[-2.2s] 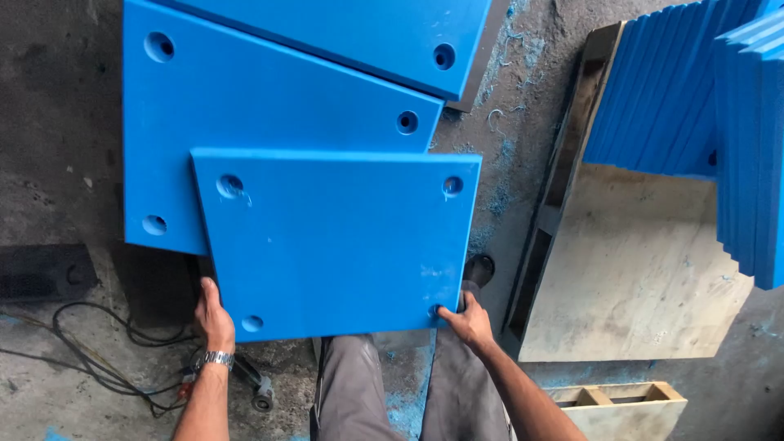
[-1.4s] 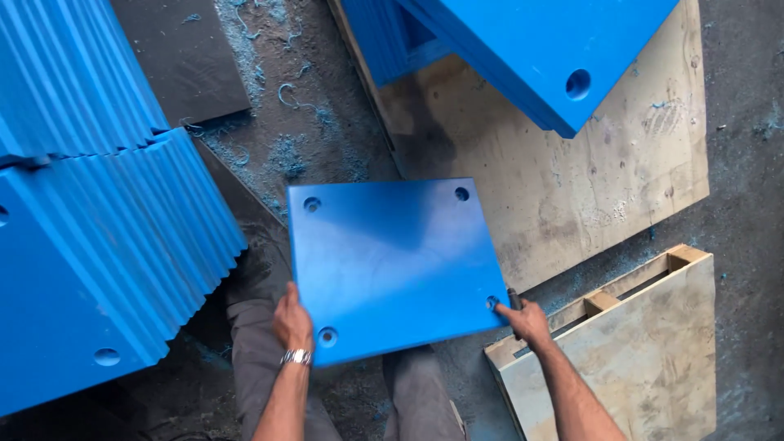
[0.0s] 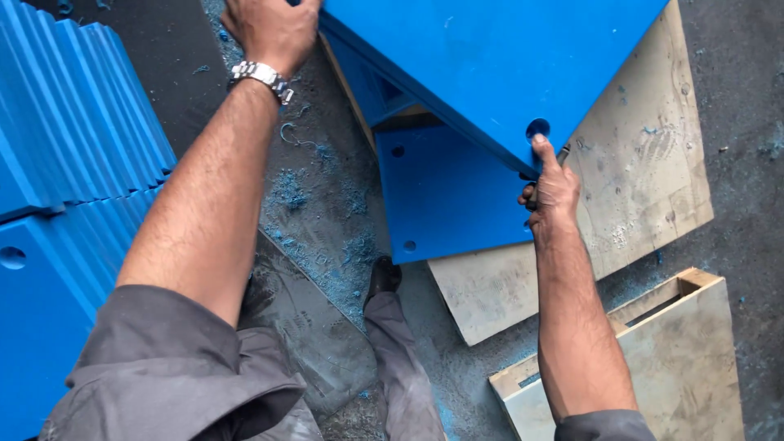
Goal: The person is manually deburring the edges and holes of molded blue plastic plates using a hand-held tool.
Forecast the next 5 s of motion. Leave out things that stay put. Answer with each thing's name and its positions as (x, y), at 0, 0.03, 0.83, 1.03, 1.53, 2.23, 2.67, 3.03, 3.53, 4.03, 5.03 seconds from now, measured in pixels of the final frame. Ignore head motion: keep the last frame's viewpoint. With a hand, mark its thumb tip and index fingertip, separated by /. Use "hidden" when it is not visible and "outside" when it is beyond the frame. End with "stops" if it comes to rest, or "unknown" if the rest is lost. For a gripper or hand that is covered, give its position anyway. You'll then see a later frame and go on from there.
blue plastic plate with four holes: (490, 43) (486, 45) (473, 304) (445, 341) (460, 251) (624, 231) stops
blue plastic plate with four holes: hidden hidden (572, 166) (572, 166) (572, 166) (393, 105) (390, 204) (447, 322) (456, 304) (547, 143) (547, 143)
blue plastic plate with four holes: hidden hidden hidden hidden hidden hidden (541, 214) (541, 214) (541, 214) (541, 214) (441, 277)
dark-handled deburring tool: (557, 162) (554, 157) (504, 422) (515, 417) (558, 290) (490, 188) (441, 343) (504, 426) (558, 359) (528, 244) (475, 366)
right hand: (538, 139)/(540, 161) (534, 138)/(536, 160) (486, 404)/(486, 408) (496, 406)/(499, 421) (541, 286)/(546, 303) (460, 177)/(468, 190) (417, 336)/(420, 337) (482, 416)/(485, 422) (541, 353)/(552, 373) (511, 234)/(507, 237) (457, 370)/(462, 360)

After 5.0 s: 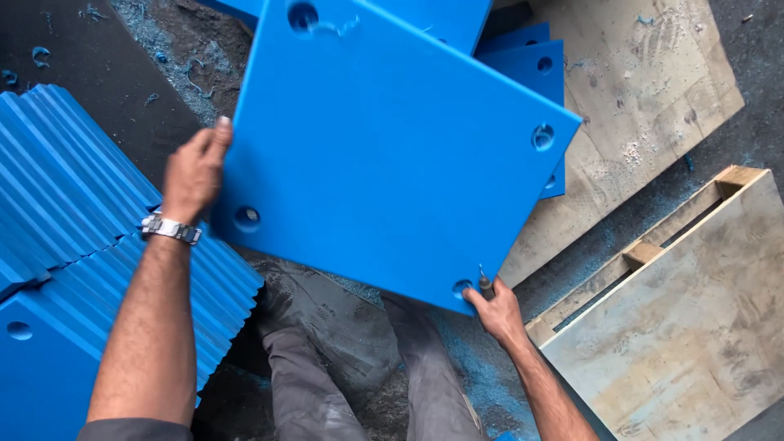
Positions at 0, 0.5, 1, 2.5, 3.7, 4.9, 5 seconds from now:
blue plastic plate with four holes: (386, 153) (430, 276) (512, 73) (512, 73) (512, 73) hidden hidden
blue plastic plate with four holes: (441, 18) (441, 18) (441, 18) (460, 199) (453, 168) (431, 217) (429, 216)
dark-handled deburring tool: (486, 288) (540, 338) (539, 188) (551, 288) (602, 148) (551, 158) (547, 157)
left hand: (224, 124)/(228, 140) (323, 247)/(323, 259) (368, 213)/(362, 217) (335, 269)/(342, 254) (356, 224)/(339, 223) (353, 286)/(355, 280) (353, 282)/(353, 277)
right hand: (467, 292)/(474, 286) (526, 337)/(541, 331) (521, 185)/(524, 188) (530, 293)/(536, 284) (585, 143)/(586, 154) (542, 159)/(540, 176) (538, 154)/(539, 167)

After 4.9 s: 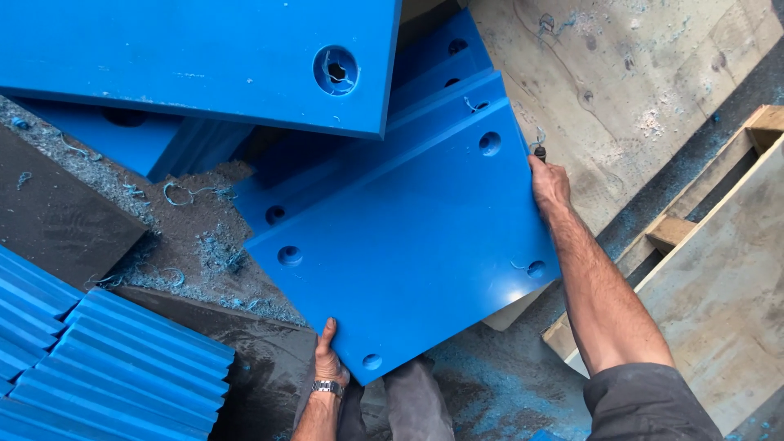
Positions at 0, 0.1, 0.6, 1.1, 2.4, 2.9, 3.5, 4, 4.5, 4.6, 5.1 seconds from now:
blue plastic plate with four holes: (410, 239) (408, 238) (418, 255) (418, 255) (418, 255) (444, 370) (474, 335) (470, 295) hidden hidden hidden
blue plastic plate with four holes: (208, 43) (208, 43) (247, 47) (288, 83) (436, 203) (430, 245) (427, 238) (412, 218) (490, 130) stops
dark-handled deburring tool: (540, 156) (536, 155) (440, 140) (416, 254) (539, 295) hidden hidden (477, 334) (504, 300) (475, 276) (164, 378)
left hand: (331, 322)/(336, 308) (331, 318)/(335, 305) (300, 288)/(296, 282) (164, 192)/(190, 177) (371, 310)/(364, 311) (357, 200)/(330, 190) (335, 202)/(321, 188) (353, 237)/(324, 210) (336, 345)/(321, 335) (276, 347)/(256, 338) (150, 400)/(71, 379)
right hand: (530, 158)/(530, 176) (526, 153)/(528, 166) (416, 122)/(421, 139) (388, 248)/(396, 267) (534, 277)/(530, 289) (486, 301)/(469, 291) (478, 283)/(467, 272) (489, 295)/(478, 308) (498, 296)/(499, 300) (470, 277)/(471, 278) (163, 388)/(161, 367)

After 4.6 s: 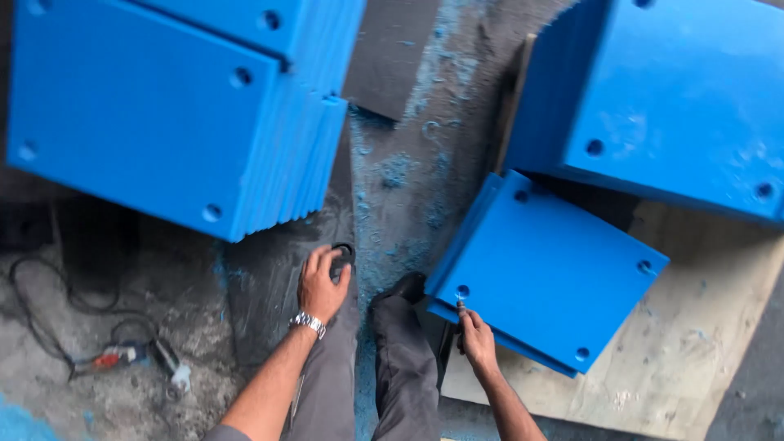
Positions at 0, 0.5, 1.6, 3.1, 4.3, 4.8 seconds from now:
dark-handled deburring tool: (462, 315) (265, 233) (224, 228) (225, 91) (239, 133) (248, 124)
left hand: (345, 268)/(336, 254) (202, 237)/(170, 181) (203, 232)/(171, 170) (189, 202)/(146, 139) (202, 208)/(159, 149) (205, 208)/(165, 152)
right hand: (461, 313)/(456, 315) (262, 238)/(264, 225) (219, 226)/(228, 236) (220, 95)/(234, 87) (235, 129)/(249, 148) (253, 114)/(239, 126)

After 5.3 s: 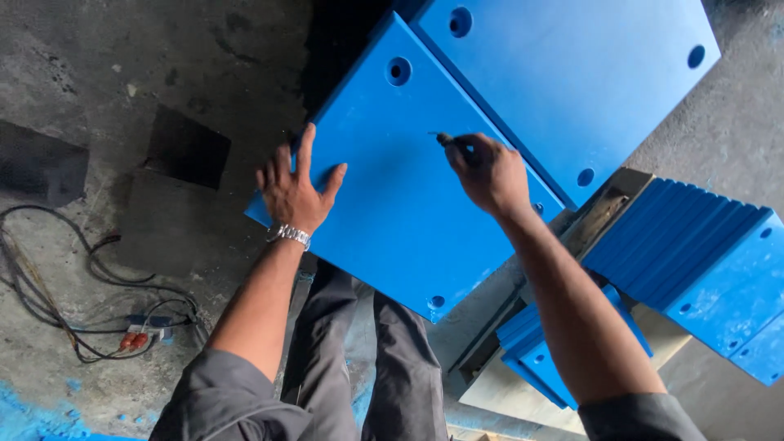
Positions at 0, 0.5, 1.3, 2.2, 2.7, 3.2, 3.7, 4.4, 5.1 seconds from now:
blue plastic plate with four holes: (398, 178) (398, 178) (398, 178) (398, 178) (398, 178) (398, 178) (429, 194) (471, 259) (605, 324)
dark-handled deburring tool: (456, 146) (420, 67) (391, 51) (276, 184) (289, 211) (314, 202) (485, 310) (492, 332) (569, 388)
left hand: (343, 169)/(309, 129) (332, 168)/(301, 128) (326, 164)/(292, 124) (311, 224)/(230, 184) (313, 215)/(243, 179) (317, 217)/(252, 185) (313, 240)/(284, 235) (340, 265)/(328, 261) (532, 293)/(511, 293)
right hand: (451, 151)/(456, 143) (416, 73)/(430, 61) (389, 51)/(400, 71) (282, 193)/(283, 177) (283, 210)/(306, 230) (323, 192)/(304, 200) (477, 302)/(477, 312) (483, 333)/(487, 331) (565, 383)/(560, 390)

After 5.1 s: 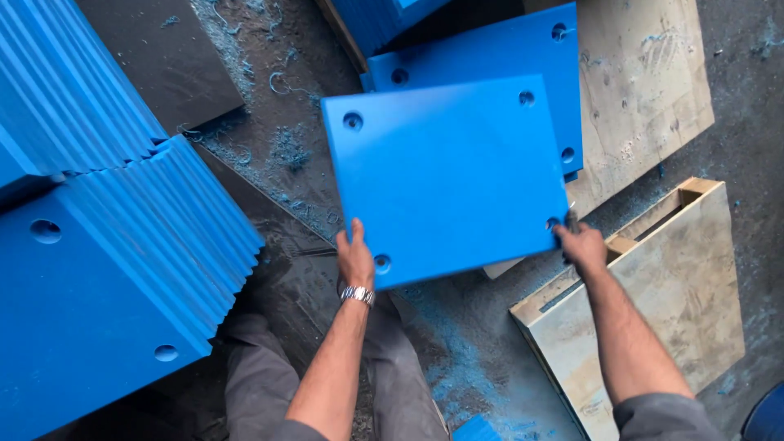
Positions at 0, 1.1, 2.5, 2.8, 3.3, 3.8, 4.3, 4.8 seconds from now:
blue plastic plate with four holes: (447, 178) (422, 175) stops
dark-handled deburring tool: (572, 224) (89, 255) (116, 229) (53, 322) outside outside outside outside
left hand: (355, 226)/(356, 236) (83, 366)/outside (94, 349)/outside (28, 380)/outside outside/(16, 387) outside/(13, 388) (8, 388)/(19, 382) outside/(10, 390)
right hand: (556, 228)/(568, 233) (91, 269)/(96, 244) (116, 220)/(111, 239) (30, 316)/(60, 321) outside outside outside outside

